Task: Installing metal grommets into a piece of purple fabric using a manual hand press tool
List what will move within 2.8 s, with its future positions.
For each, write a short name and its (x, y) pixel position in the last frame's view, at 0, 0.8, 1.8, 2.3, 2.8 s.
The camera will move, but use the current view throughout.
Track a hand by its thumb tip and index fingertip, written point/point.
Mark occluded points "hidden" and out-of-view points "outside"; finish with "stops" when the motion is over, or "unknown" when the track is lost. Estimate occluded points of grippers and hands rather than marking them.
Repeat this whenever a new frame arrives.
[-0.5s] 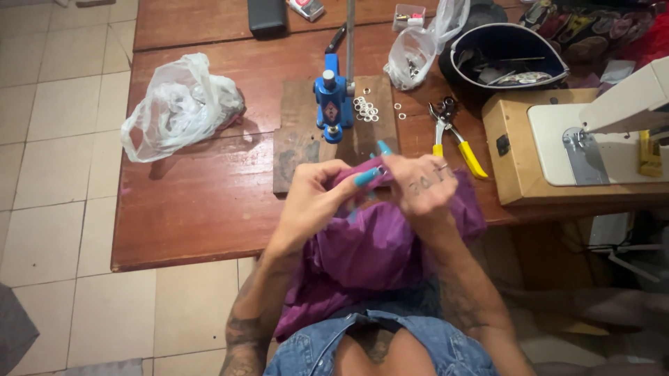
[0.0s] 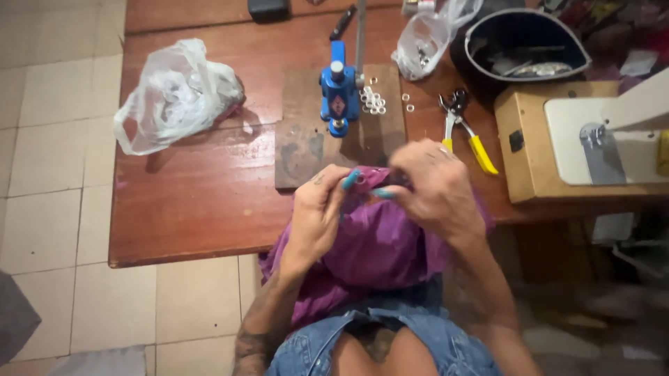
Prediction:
left hand: (347, 177)/(360, 176) (353, 182)/(369, 196) (333, 163)/(341, 189) (344, 169)/(352, 199) (355, 183)/(356, 198)
right hand: (384, 195)/(392, 168) (361, 182)/(373, 191) (381, 193)/(385, 189) (360, 191)/(361, 184) (364, 192)/(368, 193)

